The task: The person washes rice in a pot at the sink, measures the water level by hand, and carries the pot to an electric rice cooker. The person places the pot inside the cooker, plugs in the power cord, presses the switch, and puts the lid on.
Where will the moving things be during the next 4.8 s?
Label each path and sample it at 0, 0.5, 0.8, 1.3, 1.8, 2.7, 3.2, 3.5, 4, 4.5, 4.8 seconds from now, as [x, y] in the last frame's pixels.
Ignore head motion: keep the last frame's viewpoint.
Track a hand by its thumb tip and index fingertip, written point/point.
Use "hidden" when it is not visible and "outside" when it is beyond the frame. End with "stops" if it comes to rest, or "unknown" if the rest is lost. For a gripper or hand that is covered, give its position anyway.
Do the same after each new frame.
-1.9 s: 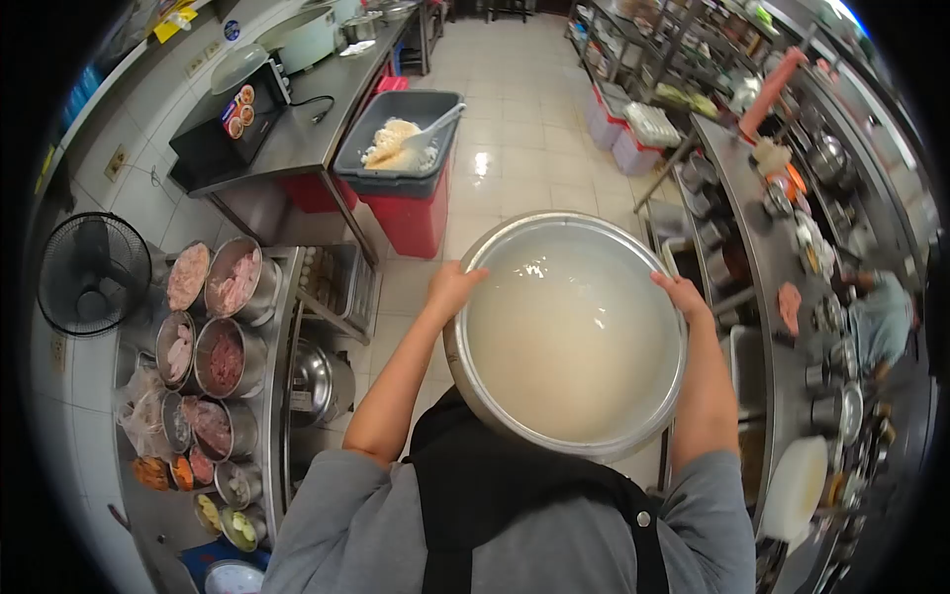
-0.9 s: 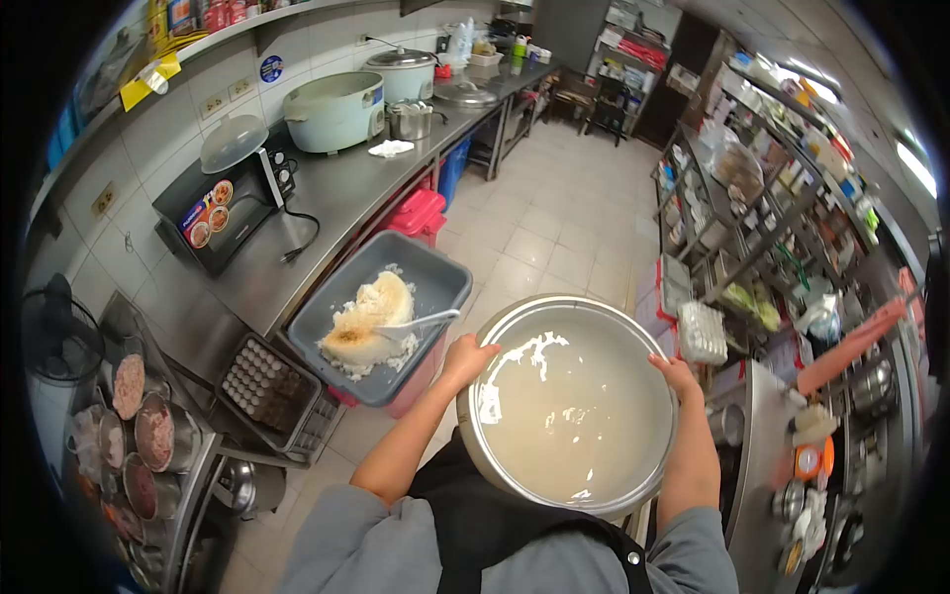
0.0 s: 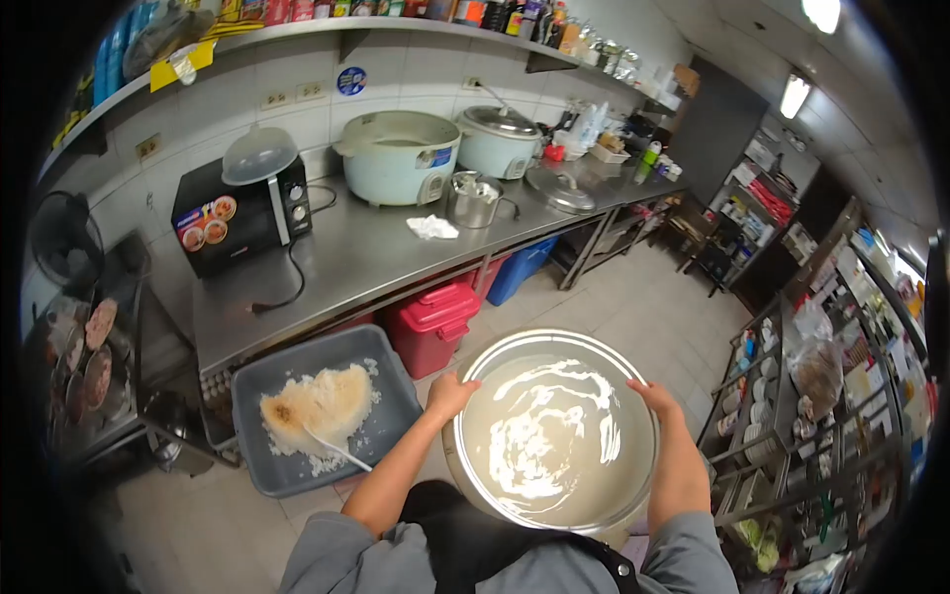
large metal inner pot of rice: [554, 431] [521, 344] [489, 307] [431, 272] [408, 247] [406, 225] [421, 188] [448, 125] [464, 106] [446, 94] [434, 96]
left hand: [478, 383]/[462, 383] [447, 321]/[432, 327] [410, 300]/[402, 308] [366, 291]/[362, 302] [349, 280]/[347, 290] [321, 242]/[322, 253] [324, 189]/[333, 196] [348, 95]/[353, 106] [385, 86]/[387, 102] [393, 78]/[393, 85] [382, 83]/[382, 89]
right hand: [629, 384]/[640, 387] [570, 285]/[581, 290] [523, 238]/[535, 239] [435, 202]/[442, 198] [415, 187]/[411, 188] [459, 199]/[455, 202] [473, 156]/[465, 158] [490, 99]/[486, 102] [496, 85]/[493, 88] [478, 83]/[472, 86] [469, 83]/[464, 86]

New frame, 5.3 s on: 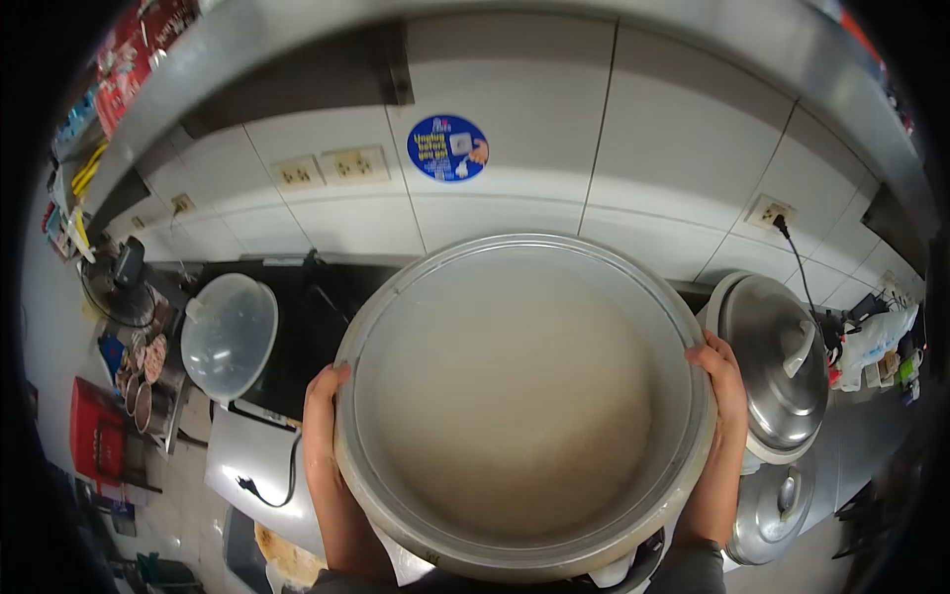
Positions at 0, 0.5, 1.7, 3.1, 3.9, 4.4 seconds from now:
large metal inner pot of rice: [520, 404] [517, 408] [531, 422] stops
black rice cooker power cord: hidden hidden [645, 495] [687, 437] [725, 370] [738, 371]
left hand: [338, 372]/[351, 368] [356, 382]/[357, 408] [369, 434]/[343, 410] [431, 535]/[419, 512] [427, 531]/[413, 514] [423, 530]/[411, 510]
right hand: [693, 354]/[681, 336] [674, 362]/[666, 356] [692, 443]/[690, 452] [817, 469]/[807, 451] [776, 261]/[771, 266] [785, 246]/[776, 248]

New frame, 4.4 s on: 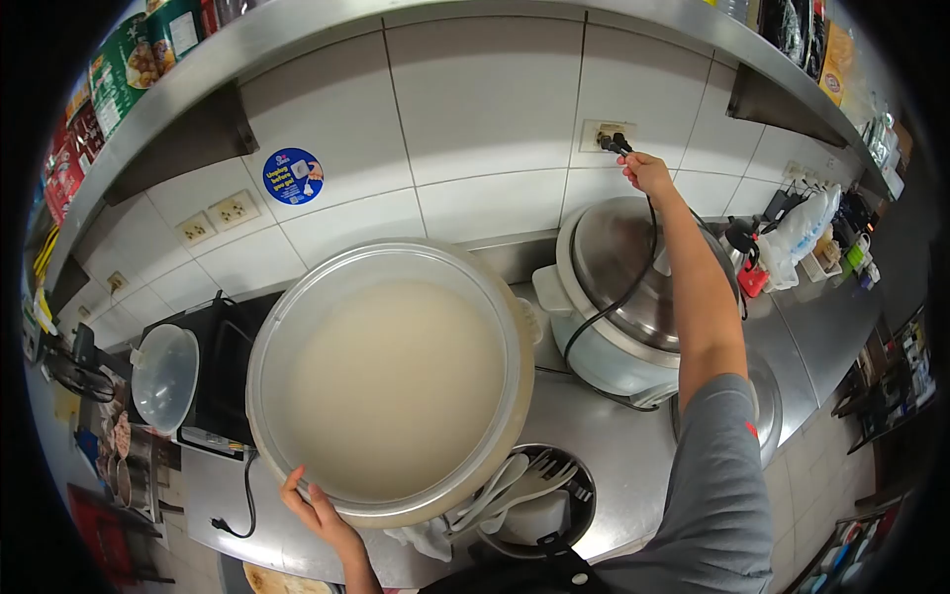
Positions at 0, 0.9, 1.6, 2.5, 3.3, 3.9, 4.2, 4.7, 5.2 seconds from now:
black rice cooker power cord: [623, 294] [592, 283] [583, 269] stops
domed steel lid with handle: [763, 408] [763, 408] [763, 408] [799, 444] [344, 377] [337, 375] [344, 366] [334, 373] [301, 390]
white cloth: [425, 539] [425, 539] [425, 539] [425, 539] [402, 551] [397, 552] [390, 550] [369, 557] [366, 557]
left hand: [309, 486]/[302, 473] [308, 486]/[297, 463] [313, 452]/[296, 434] [434, 486]/[442, 488] [424, 552]/[411, 532] [419, 554]/[403, 533] [413, 556]/[400, 534] [387, 564]/[376, 544] [388, 566]/[377, 545]
right hand: [625, 158]/[616, 163] [612, 150]/[618, 156] [784, 393]/[788, 386] [848, 434]/[849, 432] [340, 302]/[372, 281] [345, 309]/[370, 293] [352, 300]/[372, 283] [355, 298]/[337, 270] [330, 327]/[313, 295]

